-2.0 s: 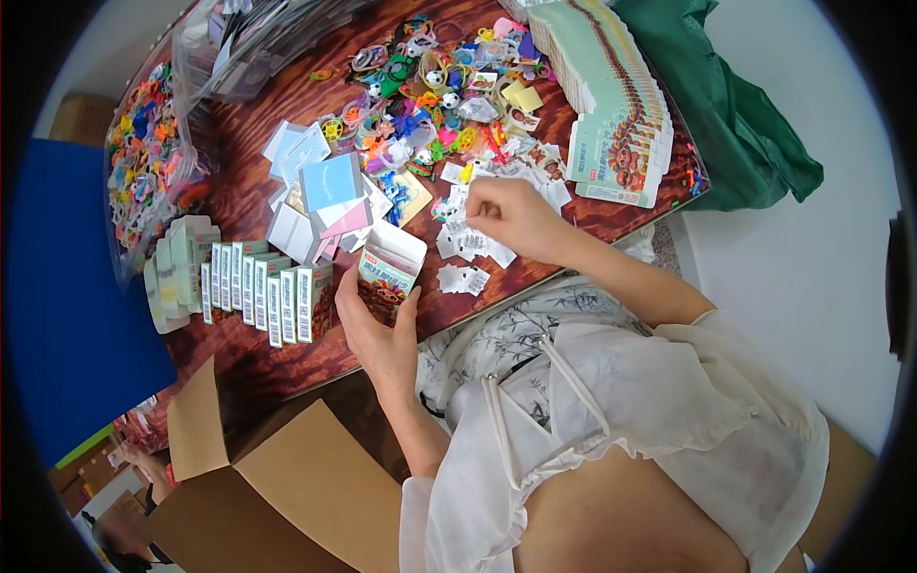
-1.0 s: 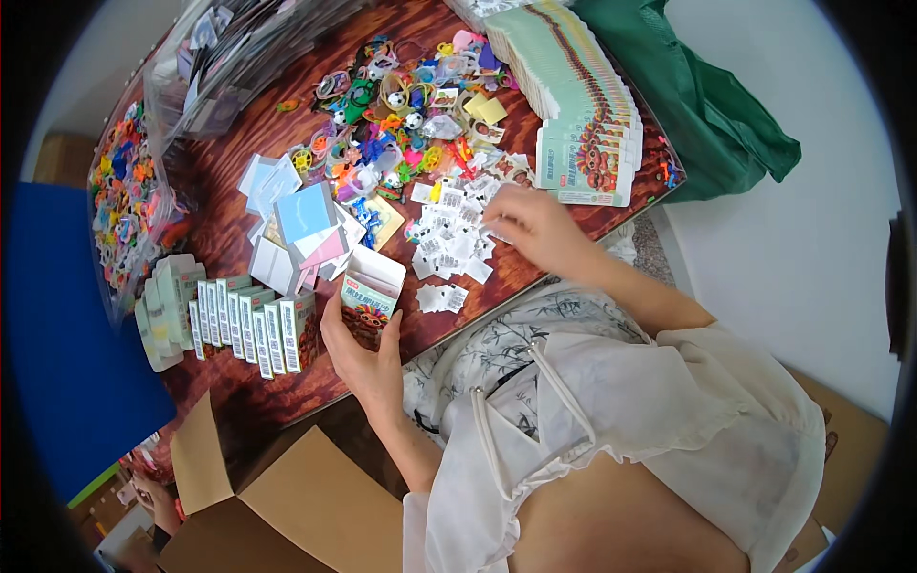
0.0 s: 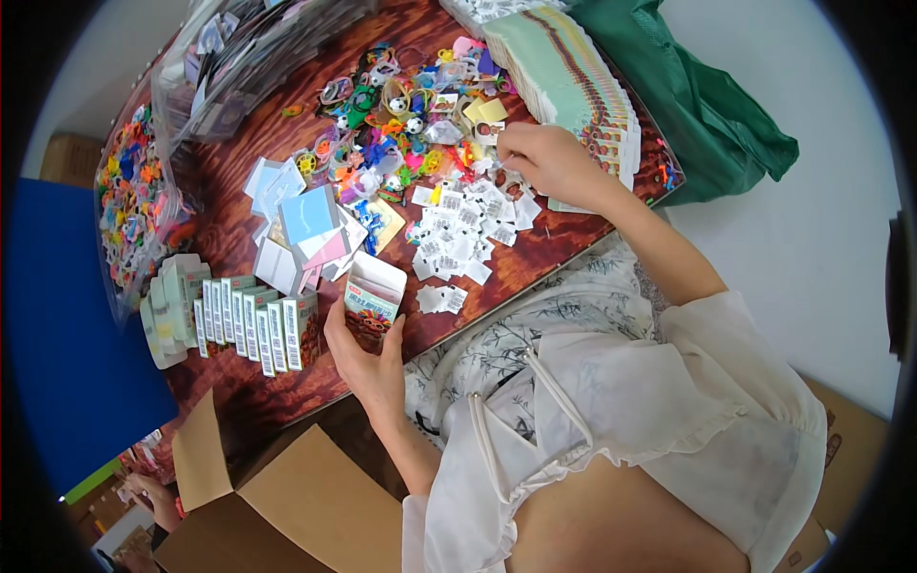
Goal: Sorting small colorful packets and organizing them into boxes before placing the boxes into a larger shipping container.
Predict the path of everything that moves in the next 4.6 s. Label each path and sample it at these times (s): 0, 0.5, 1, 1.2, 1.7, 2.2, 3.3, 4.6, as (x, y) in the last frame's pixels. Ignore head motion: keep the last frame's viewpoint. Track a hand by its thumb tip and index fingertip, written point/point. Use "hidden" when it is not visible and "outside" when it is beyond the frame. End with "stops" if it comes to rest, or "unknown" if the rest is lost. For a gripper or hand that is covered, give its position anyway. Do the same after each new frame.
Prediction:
small printed product box: (372, 301) (417, 286) (410, 283) (394, 288) (401, 279) (432, 278) (434, 276) (387, 347)
small white tagged trinket: (509, 162) (462, 215) (417, 258) hidden hidden hidden hidden hidden
left hand: (398, 321)/(344, 300) (433, 312)/(378, 281) (429, 303)/(375, 279) (422, 300)/(364, 283) (436, 290)/(368, 279) (436, 298)/(379, 266) (421, 310)/(386, 282) (388, 361)/(339, 342)
right hand: (510, 161)/(513, 158) (486, 209)/(486, 203) (435, 255)/(436, 246) (415, 272)/(406, 261) (422, 290)/(414, 271) (436, 250)/(423, 236) (454, 221)/(440, 216) (399, 320)/(387, 317)

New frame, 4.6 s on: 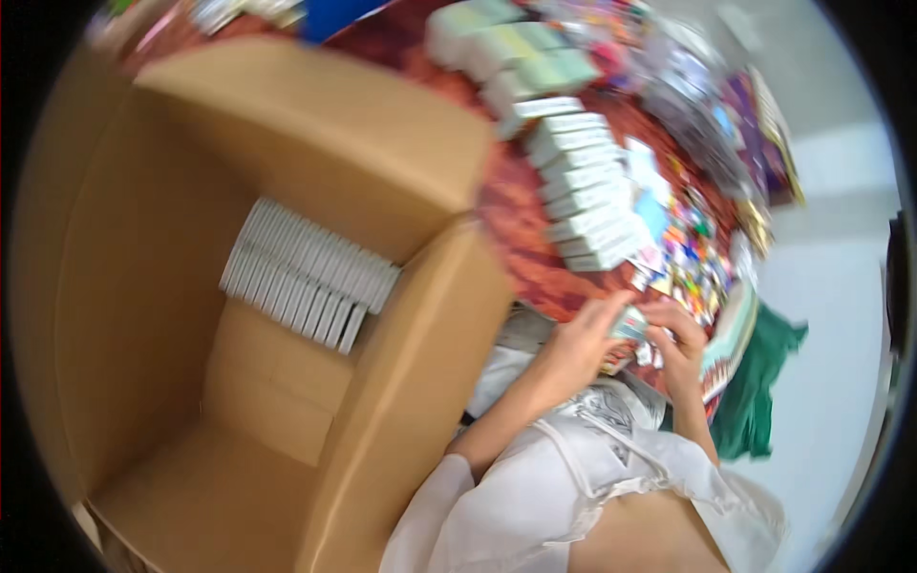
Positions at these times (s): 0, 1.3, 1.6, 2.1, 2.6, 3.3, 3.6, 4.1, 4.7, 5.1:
small printed product box: (628, 332) (620, 310) (602, 255) (622, 309) (188, 370) (346, 352) (352, 339) (352, 334) (367, 320) (367, 320)
pair of small product boxes: (602, 248) (602, 248) (609, 229) (630, 283) (172, 356) (337, 343) (339, 331) (339, 322) (354, 313) (353, 313)
left hand: (621, 341)/(628, 293) (606, 324)/(609, 295) (584, 271)/(599, 226) (591, 319)/(614, 258) (211, 395)/(162, 345) (335, 371)/(347, 350) (336, 344)/(345, 341) (336, 325)/(354, 326) (368, 338)/(341, 302) (365, 346)/(348, 296)
right hand: (649, 329)/(646, 319) (639, 319)/(641, 301) (622, 314)/(620, 306) (611, 310)/(609, 305) (619, 298)/(615, 295) (629, 298)/(625, 294) stops

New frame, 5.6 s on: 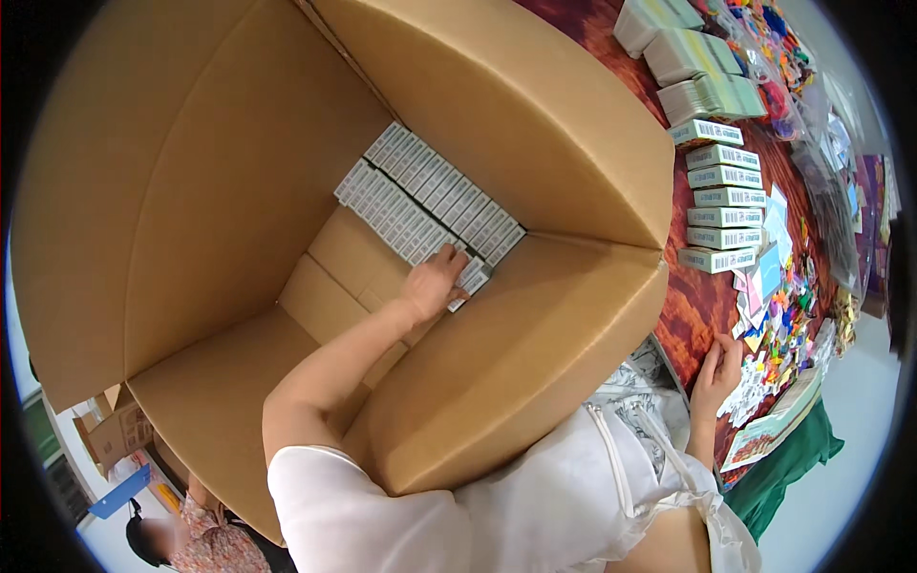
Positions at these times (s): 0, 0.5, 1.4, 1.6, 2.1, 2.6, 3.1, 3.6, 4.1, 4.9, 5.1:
small printed product box: (471, 285) (476, 285) (470, 289) (470, 287) (478, 280) (478, 280) (472, 281) (481, 273) (484, 269) (473, 279) (473, 279)
left hand: (462, 297)/(460, 264) (459, 302)/(478, 270) (445, 314)/(471, 276) (447, 311)/(472, 273) (449, 305)/(477, 269) (458, 303)/(476, 270) (438, 311)/(463, 278) (447, 311)/(472, 274) (457, 304)/(478, 273) (371, 198)/(361, 192) (385, 204)/(371, 189)

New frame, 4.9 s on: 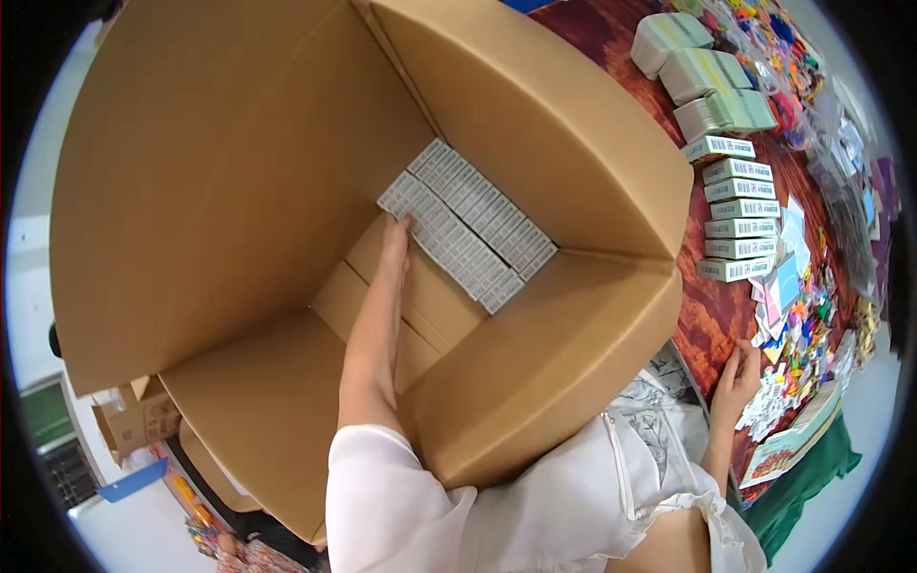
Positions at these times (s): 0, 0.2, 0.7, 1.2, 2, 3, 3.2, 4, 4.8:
stack of six small product boxes: (741, 218) (741, 218) (741, 218) (741, 218) (741, 218) (741, 218) (741, 218) (723, 203) (383, 282)
left hand: (406, 214)/(396, 209) (419, 220)/(406, 206) (467, 268)/(478, 276) (457, 275)/(459, 274) (449, 250)/(443, 266) (487, 449)/(472, 399) (698, 417)/(723, 380) (702, 249)/(738, 168) (406, 345)/(367, 204)
right hand: (739, 350)/(739, 345) (738, 348)/(739, 343) (739, 351)/(739, 345) (725, 348)/(729, 343) (722, 343)/(726, 339) (706, 253)/(714, 140) (718, 260)/(730, 148) (726, 194)/(711, 150) (426, 226)/(368, 142)

